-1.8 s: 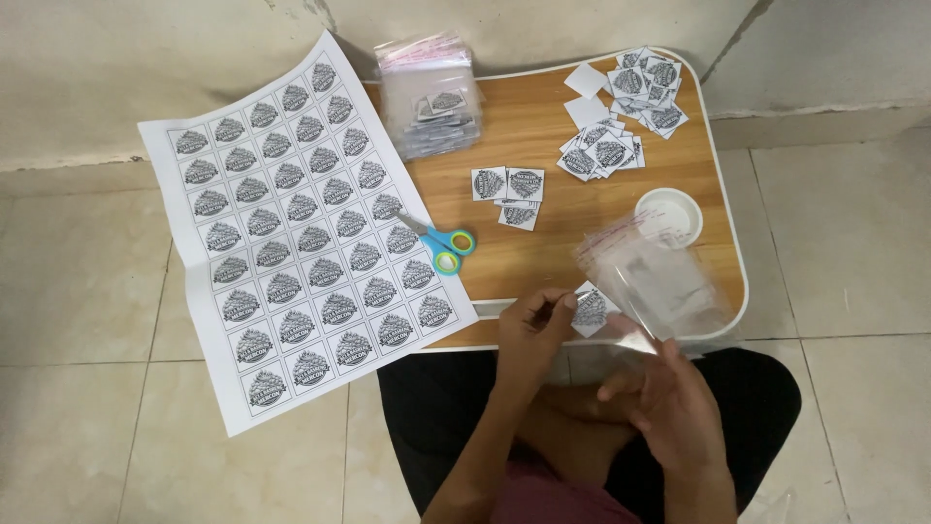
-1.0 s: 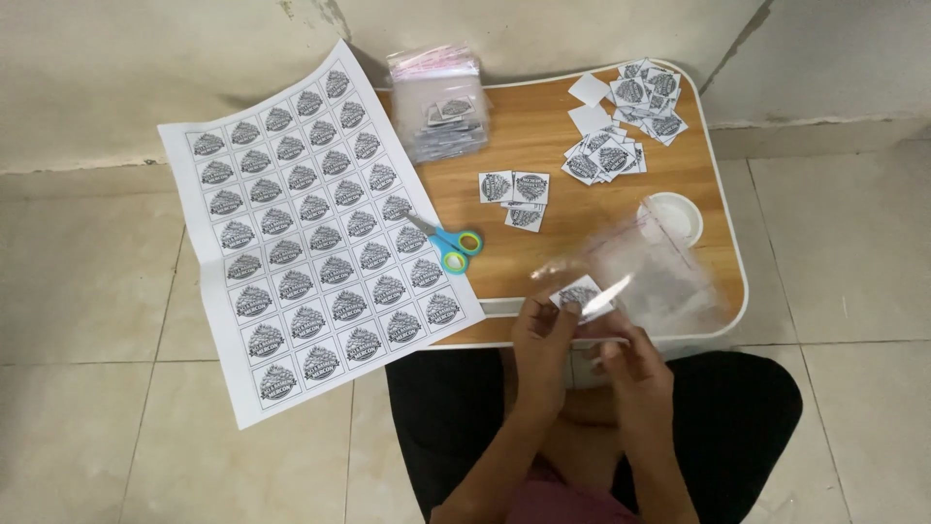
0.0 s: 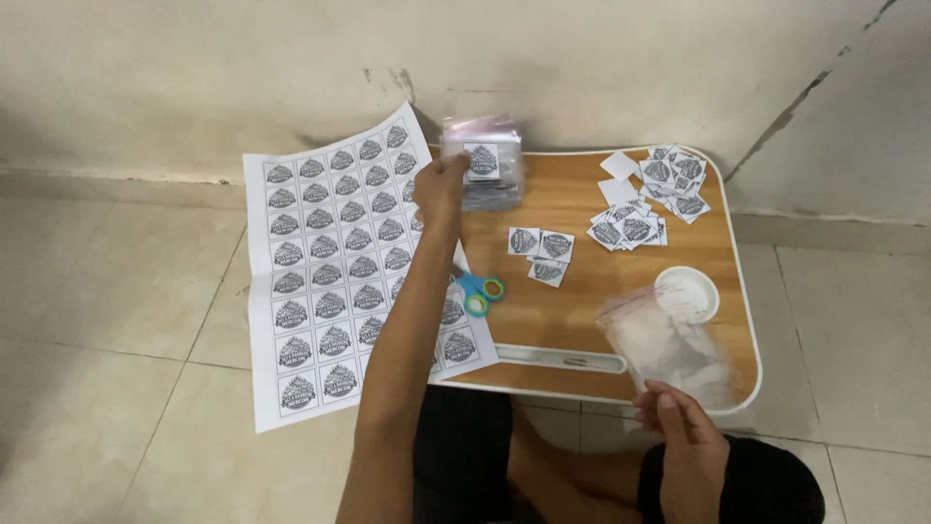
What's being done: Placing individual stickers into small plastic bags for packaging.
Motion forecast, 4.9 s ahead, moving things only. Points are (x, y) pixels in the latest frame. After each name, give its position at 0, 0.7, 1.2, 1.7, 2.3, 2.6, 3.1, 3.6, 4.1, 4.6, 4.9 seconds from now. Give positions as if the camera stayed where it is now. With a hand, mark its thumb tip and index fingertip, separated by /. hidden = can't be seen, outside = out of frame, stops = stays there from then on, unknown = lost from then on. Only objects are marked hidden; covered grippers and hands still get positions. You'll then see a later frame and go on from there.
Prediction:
clear plastic bag: hidden hidden (662, 336) (657, 337) (638, 357) (625, 346) (630, 336) (607, 333) (609, 339) (615, 380) (620, 381)
left hand: (467, 156)/(469, 168) (476, 162)/(455, 150) (548, 292)/(535, 279) (581, 347)/(578, 333) (611, 349)/(610, 340) (613, 356)/(591, 361) (612, 350)/(604, 347) (621, 344)/(617, 351) (603, 362)/(585, 305) (582, 352)/(588, 356) (591, 369)/(596, 373)
right hand: (667, 400)/(649, 389) (691, 390)/(687, 376) (642, 360)/(671, 331) (694, 360)/(692, 331) (686, 391)/(650, 372) (719, 394)/(698, 375) (742, 366)/(699, 342) (692, 353)/(642, 336) (703, 375)/(667, 355) (700, 410)/(663, 383) (686, 410)/(636, 378)

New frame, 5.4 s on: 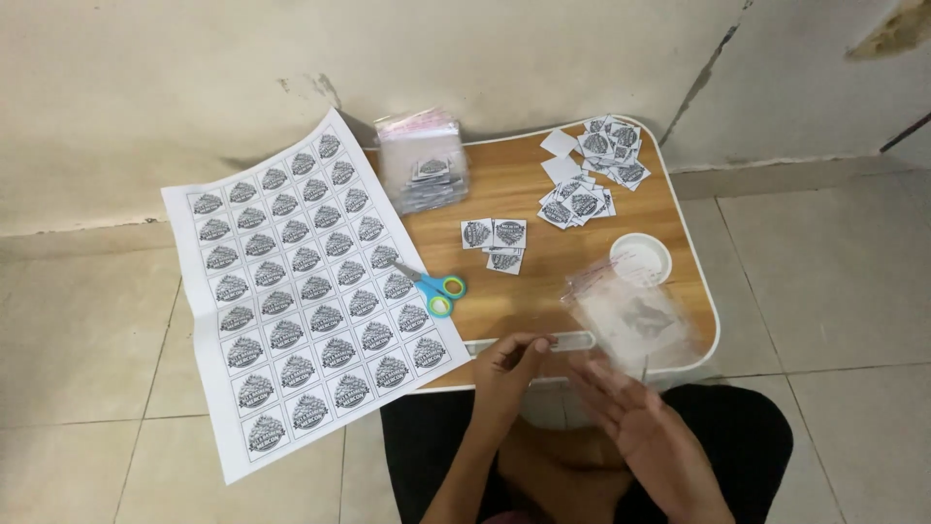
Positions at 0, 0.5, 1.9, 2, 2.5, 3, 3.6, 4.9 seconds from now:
clear plastic bag: (585, 371) (574, 374) (531, 343) (509, 334) (502, 321) (498, 322) (493, 324) (488, 327)
square printed logo sticker: (509, 233) (509, 233) (509, 233) (509, 233) (509, 233) (529, 247) (542, 348) (467, 325)
left hand: (543, 347)/(550, 341) (553, 353)/(562, 346) (514, 330)/(494, 276) (483, 315)/(461, 267) (461, 295)/(463, 265) (458, 294)/(461, 267) (451, 303)/(456, 273) (450, 311)/(468, 273)
right hand: (646, 389)/(586, 365) (640, 397)/(585, 355) (589, 368)/(547, 345) (599, 358)/(565, 341) (525, 251)/(514, 234) (544, 249)/(539, 246) (575, 354)/(558, 351) (549, 346)/(494, 344)

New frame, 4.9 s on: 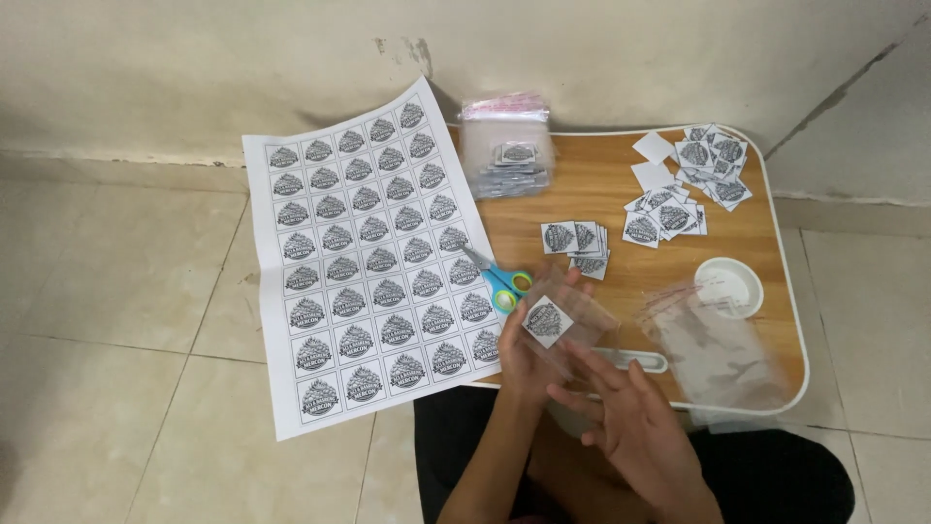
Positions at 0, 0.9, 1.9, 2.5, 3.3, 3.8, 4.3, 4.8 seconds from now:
clear plastic bag: (564, 326) (575, 318) (659, 336) (668, 344) (690, 347) (683, 350) (674, 353) (669, 352)
square printed logo sticker: (547, 322) (553, 310) (636, 347) (646, 354) (671, 365) (663, 358) (648, 356) (642, 354)
left hand: (525, 303)/(547, 266) (533, 304)/(551, 269) (599, 341)/(627, 318) (616, 345)/(624, 336) (644, 376)/(647, 362) (641, 372)/(647, 359) stops
right hand: (633, 359)/(569, 345) (627, 363)/(580, 336) (709, 363)/(684, 351) (731, 351)/(685, 370) (738, 350)/(699, 360) (737, 349)/(692, 362) (715, 363)/(673, 360) (709, 370)/(677, 362)

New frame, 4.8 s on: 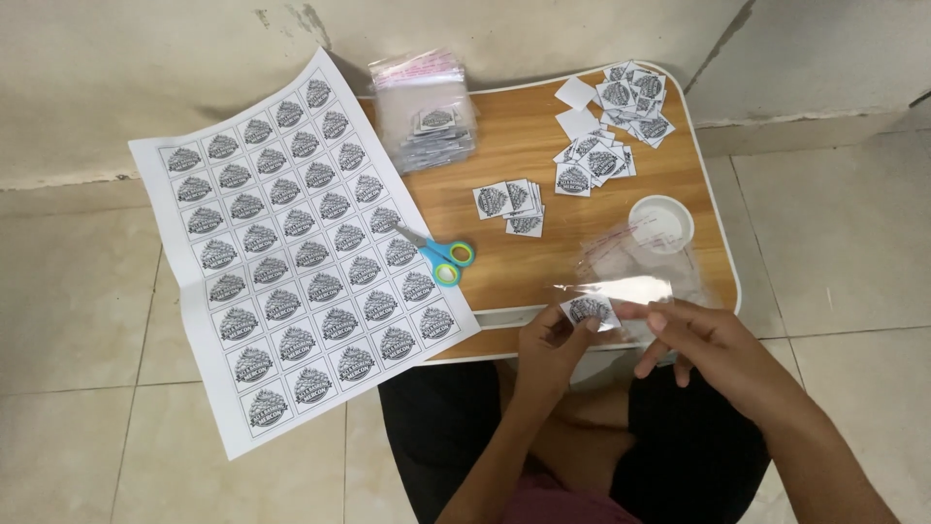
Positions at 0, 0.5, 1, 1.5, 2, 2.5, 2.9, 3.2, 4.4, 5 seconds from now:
clear plastic bag: (614, 306) (616, 275) (590, 266) (430, 74) (444, 85) (435, 99) stops
square printed logo sticker: (589, 311) (597, 313) (577, 304) (437, 96) (451, 108) (445, 114) stops
clear plastic bag: hidden hidden hidden hidden hidden (642, 267) (646, 272) (652, 281) (609, 278) (614, 270)
left hand: (591, 325)/(592, 312) (600, 333)/(597, 309) (553, 287)/(558, 277) (410, 92)/(411, 107) (430, 89)/(398, 72) (528, 240)/(527, 222) (580, 309)/(577, 287) (642, 316)/(638, 276) (599, 305)/(601, 296) (619, 298)/(612, 289)
right hand: (655, 315)/(627, 312) (633, 334)/(629, 322) (656, 337)/(644, 313) (683, 336)/(666, 331) (682, 329)/(672, 317) (633, 307)/(656, 268) (691, 297)/(682, 270) (714, 314)/(661, 307) (713, 310)/(701, 285) (642, 316)/(627, 291)

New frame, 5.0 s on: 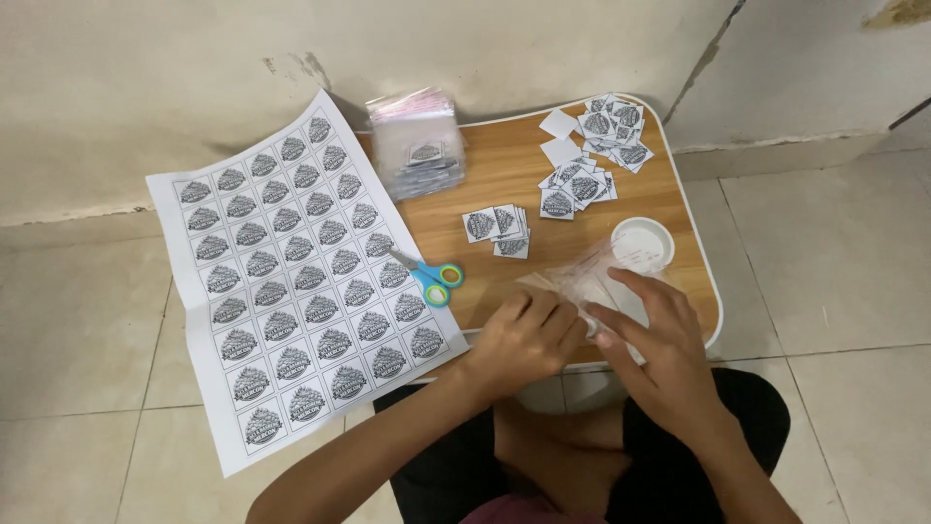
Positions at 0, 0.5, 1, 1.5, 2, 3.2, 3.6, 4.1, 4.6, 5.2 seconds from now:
clear plastic bag: (573, 294) (580, 299) (564, 308) (572, 310) (584, 319) (548, 321) (544, 318) (503, 297) (501, 301) (501, 306)
left hand: (579, 320)/(572, 312) (581, 311)/(579, 319) (551, 324)/(532, 295) (549, 307)/(545, 313) (562, 324)/(558, 320) (527, 320)/(541, 267) (529, 319)/(552, 270) (462, 283)/(483, 256) (460, 283)/(472, 262) (469, 283)/(467, 257)
right hand: (598, 336)/(587, 314) (598, 304)/(596, 303) (597, 308)/(600, 305) (603, 307)/(600, 303) (623, 311)/(592, 306) (604, 319)/(538, 284) (594, 307)/(536, 276) (574, 276)/(562, 266) (486, 230)/(503, 207) (497, 238)/(511, 224)

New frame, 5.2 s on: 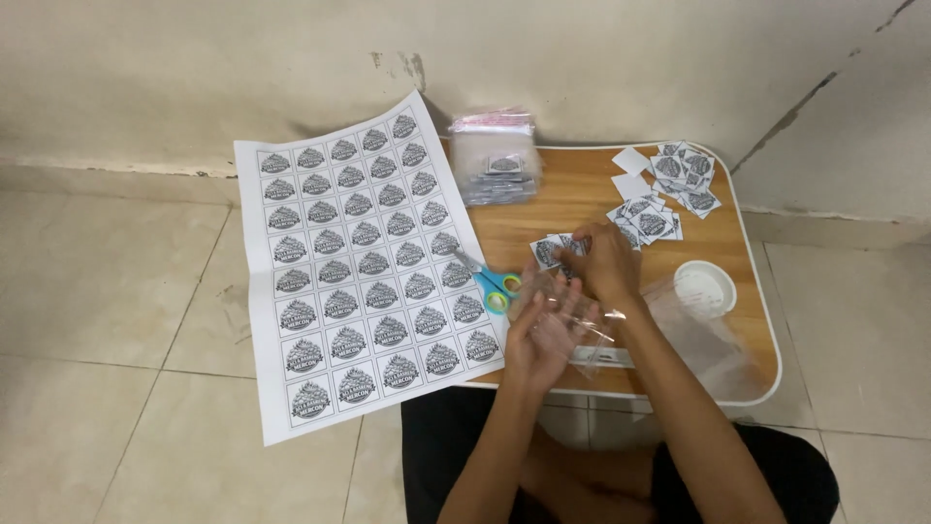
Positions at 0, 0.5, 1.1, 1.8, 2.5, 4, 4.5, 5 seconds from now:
clear plastic bag: (564, 317) (566, 318) (560, 320) (561, 328) (563, 322) (614, 311) (616, 294) (603, 276)
square printed logo sticker: (577, 246) (575, 249) (643, 306) (623, 354) (593, 337) (597, 311) (586, 296) (575, 296)
left hand: (540, 290)/(538, 266) (533, 288)/(536, 279) (523, 290)/(526, 288) (526, 293)/(533, 288) (535, 294)/(537, 280) (582, 298)/(585, 303) (580, 284)/(584, 305) (575, 296)/(573, 305)
right hand: (559, 256)/(573, 245) (565, 267)/(569, 266) (655, 319)/(667, 308) (643, 369)/(632, 354) (614, 350)/(599, 334) (668, 287)/(617, 308) (693, 289)/(641, 295) (596, 309)/(598, 304)

